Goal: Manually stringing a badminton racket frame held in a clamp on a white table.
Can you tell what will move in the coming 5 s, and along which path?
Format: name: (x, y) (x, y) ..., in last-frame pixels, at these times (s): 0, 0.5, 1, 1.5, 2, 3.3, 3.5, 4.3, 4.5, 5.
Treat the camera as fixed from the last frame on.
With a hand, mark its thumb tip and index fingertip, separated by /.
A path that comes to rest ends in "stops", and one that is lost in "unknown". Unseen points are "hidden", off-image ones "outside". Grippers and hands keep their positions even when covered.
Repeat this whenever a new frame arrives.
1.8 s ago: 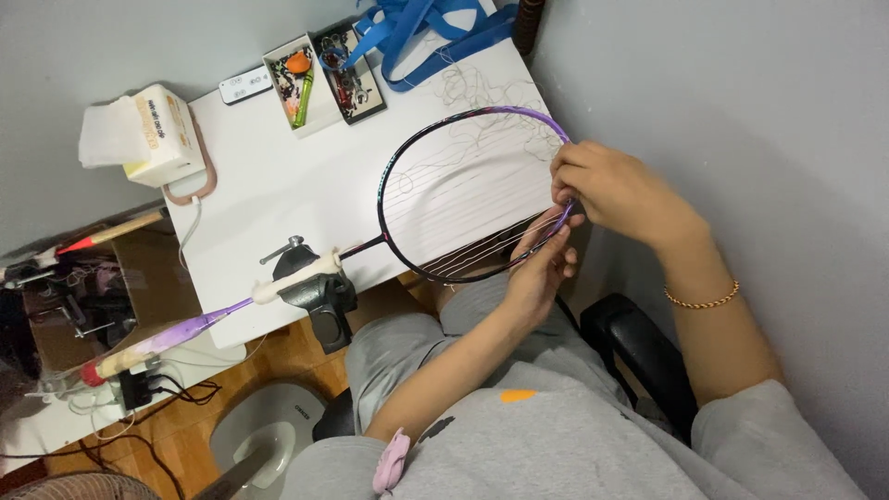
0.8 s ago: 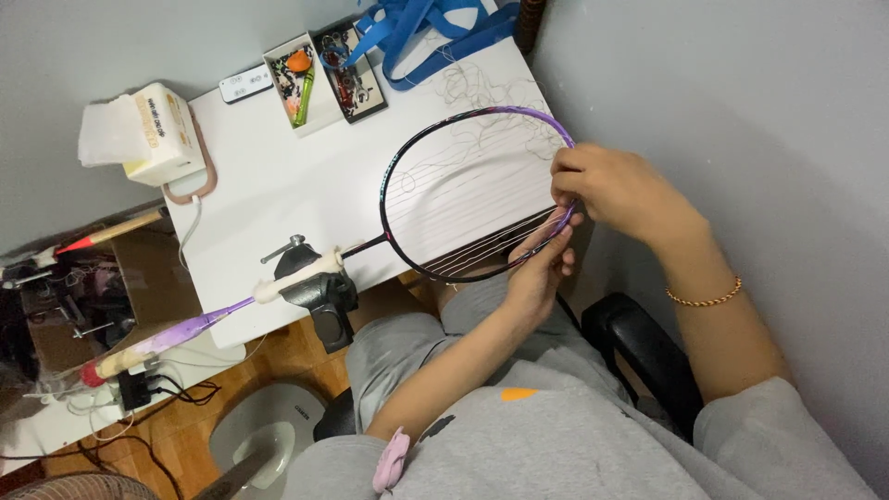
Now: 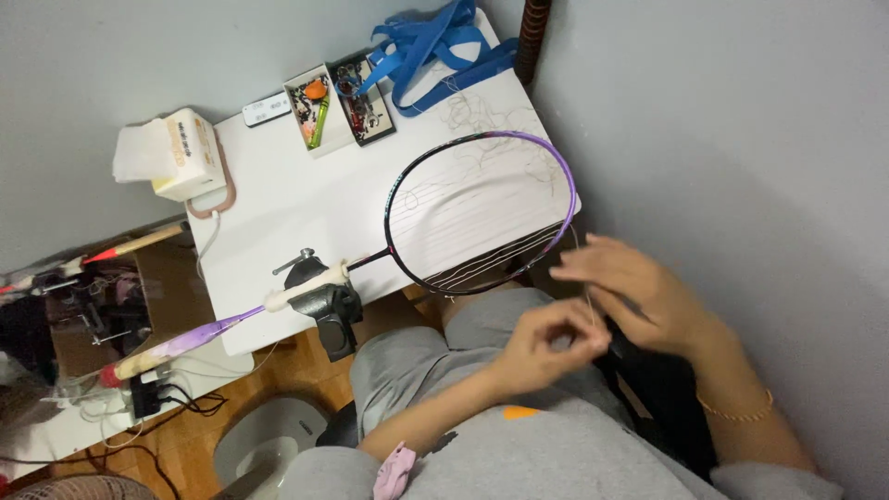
thin white racket string: (586, 289) (558, 277) (552, 288) (562, 274) (555, 255) (591, 289) (581, 235) (571, 254) (572, 255) (571, 300)
left hand: (592, 335)/(592, 330) (509, 253)/(508, 259) (445, 249)/(442, 248) (431, 297)/(433, 299) (544, 271)/(553, 277) (563, 330)/(576, 324) (565, 282)/(568, 268) (559, 271)/(572, 261) (553, 282)/(572, 267) (569, 262)/(588, 263)
right hand: (583, 293)/(562, 275) (571, 282)/(571, 278) (592, 298)/(593, 296) (600, 276)/(598, 293) (582, 269)/(580, 269) (601, 244)/(576, 238) (593, 255)/(584, 249) (603, 239)/(567, 238) (604, 234)/(564, 243) (586, 396)/(622, 388)

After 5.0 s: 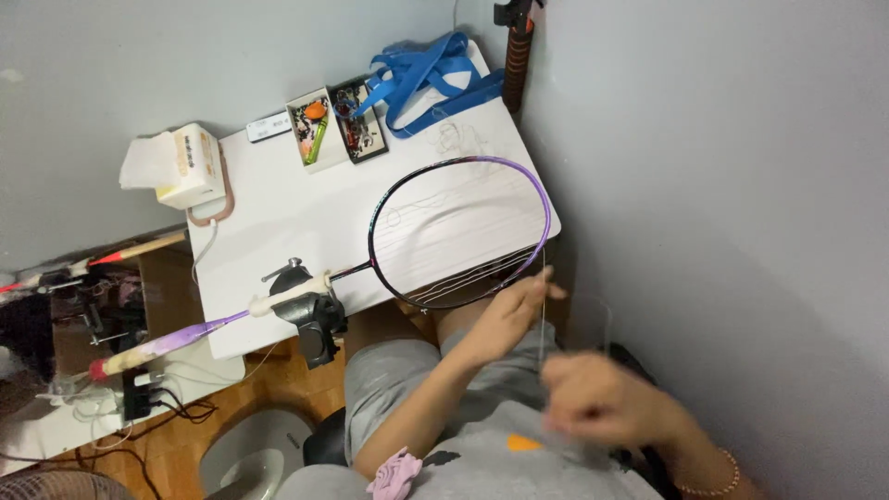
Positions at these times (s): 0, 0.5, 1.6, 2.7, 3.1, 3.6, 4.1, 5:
thin white racket string: (543, 319) (568, 300) (563, 311) (572, 314) (576, 303) (566, 326) (560, 344) (545, 306)
left hand: (543, 283)/(564, 285) (546, 396)/(562, 390) (537, 289)/(563, 286) (571, 386)/(596, 387) (554, 343)/(581, 327) (576, 419)/(596, 423) (556, 332)/(568, 332) (537, 284)/(559, 279)
right hand: (549, 413)/(587, 408) (576, 278)/(550, 281) (591, 406)/(568, 417) (584, 304)/(592, 280) (631, 381)/(628, 392) (575, 304)/(558, 295) (603, 364)/(582, 357) (563, 332)/(565, 349)

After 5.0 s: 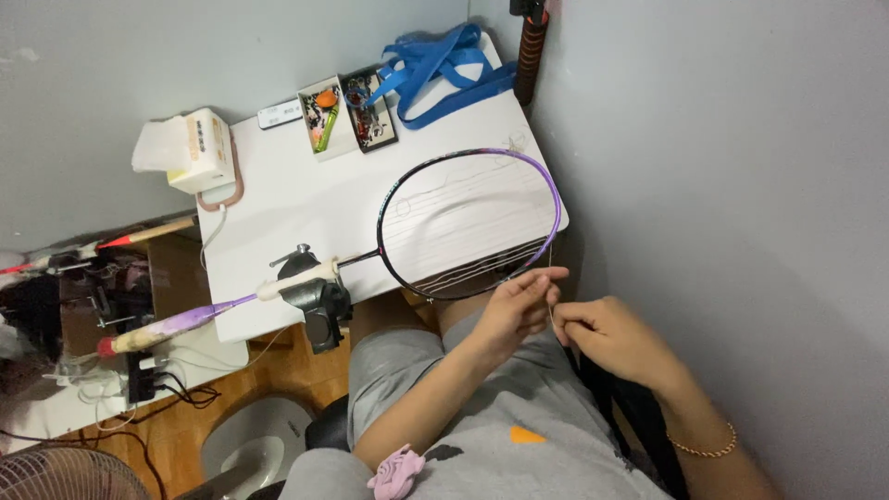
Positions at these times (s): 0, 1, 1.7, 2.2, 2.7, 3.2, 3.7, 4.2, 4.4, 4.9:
thin white racket string: (550, 299) (547, 266) (522, 183) (520, 130) (529, 113) stops
left hand: (542, 276)/(565, 272) (538, 299)/(553, 293) (533, 320)/(545, 319) (511, 226)/(508, 218) (519, 131)/(522, 127) (520, 127)/(520, 125) (511, 126)/(516, 126) (513, 125)/(519, 125) (514, 128)/(517, 126) (520, 133)/(519, 130)
right hand: (567, 325)/(569, 342) (509, 173)/(538, 122) (513, 158)/(517, 138) (536, 111)/(529, 101) (544, 111)/(540, 97) (543, 127)/(556, 88) (520, 132)/(522, 124) (523, 127)/(521, 121) (521, 129)/(522, 121) (537, 104)/(536, 92)

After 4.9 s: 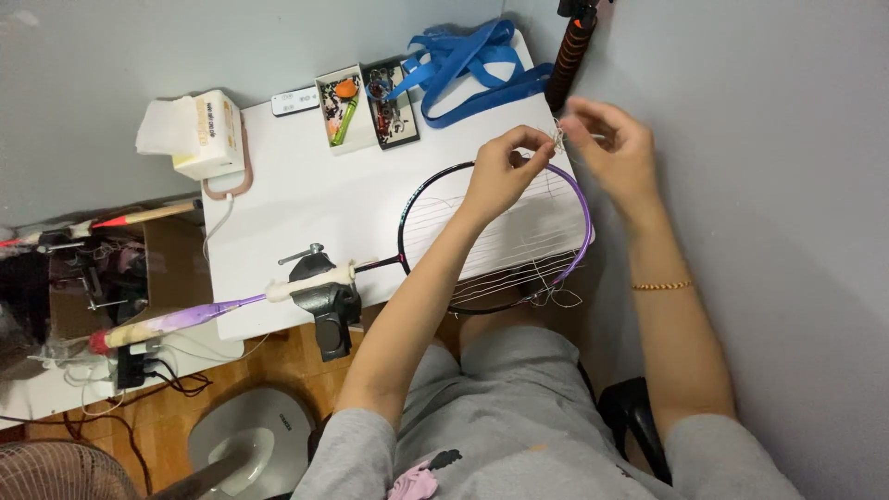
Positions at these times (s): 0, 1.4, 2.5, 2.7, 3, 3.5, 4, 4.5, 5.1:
thin white racket string: (558, 135) (550, 137) (549, 139) (548, 139) (548, 139) (549, 141) (550, 139) (559, 128) (537, 146)
left hand: (550, 149)/(548, 145) (537, 138)/(539, 139) (534, 140)/(535, 141) (533, 141)/(535, 140) (532, 141)/(537, 141) (538, 142)/(543, 146) (539, 141)/(543, 144) (535, 137)/(543, 140) (518, 135)/(532, 133)
right hand: (572, 121)/(571, 108) (556, 144)/(567, 108) (566, 134)/(584, 125) (551, 144)/(564, 134) (555, 136)/(564, 132) (552, 144)/(557, 142) (554, 139)/(558, 138) (585, 127)/(605, 110) (549, 139)/(553, 142)

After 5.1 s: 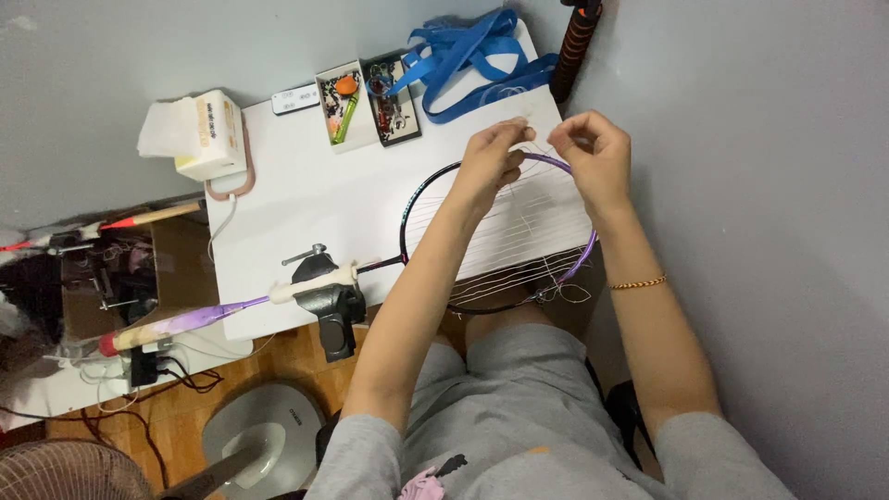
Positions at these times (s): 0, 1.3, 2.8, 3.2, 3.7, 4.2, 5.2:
thin white racket string: (538, 139) (525, 109) (550, 117) stops
left hand: (519, 127)/(533, 126) (487, 103)/(501, 116) (534, 119)/(536, 110) (537, 121)/(537, 112) (545, 127)/(539, 114) (542, 122)/(548, 113) (547, 124)/(545, 106)
right hand: (551, 132)/(554, 135) (700, 104)/(707, 139) (572, 113)/(568, 111) (567, 122)/(567, 114) (581, 102)/(579, 102) (569, 117)/(567, 117) (561, 124)/(567, 123)

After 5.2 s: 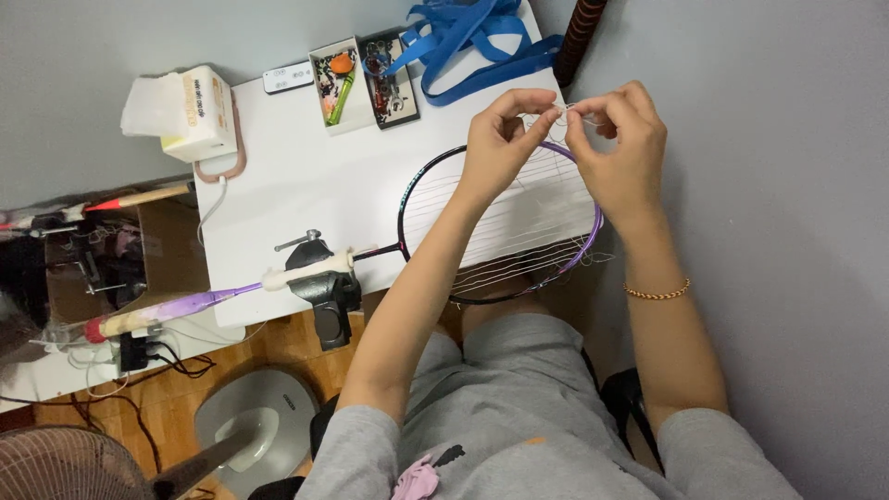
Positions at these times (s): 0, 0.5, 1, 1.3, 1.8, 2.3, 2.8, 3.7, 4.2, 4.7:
left hand: (553, 116)/(551, 97) (555, 126)/(555, 93) (550, 118)/(551, 106) (554, 122)/(557, 113) (550, 124)/(554, 115) (554, 128)/(556, 116) (555, 124)/(556, 117) (545, 113)/(550, 108) (505, 91)/(503, 92) (557, 118)/(562, 117)
right hand: (569, 116)/(575, 115) (571, 119)/(579, 117) (566, 118)/(574, 119) (567, 119)/(572, 120) (564, 123)/(568, 118) (566, 121)/(572, 120) (562, 125)/(568, 116) (579, 115)/(603, 90) (576, 106)/(579, 106) (583, 99)/(583, 103)

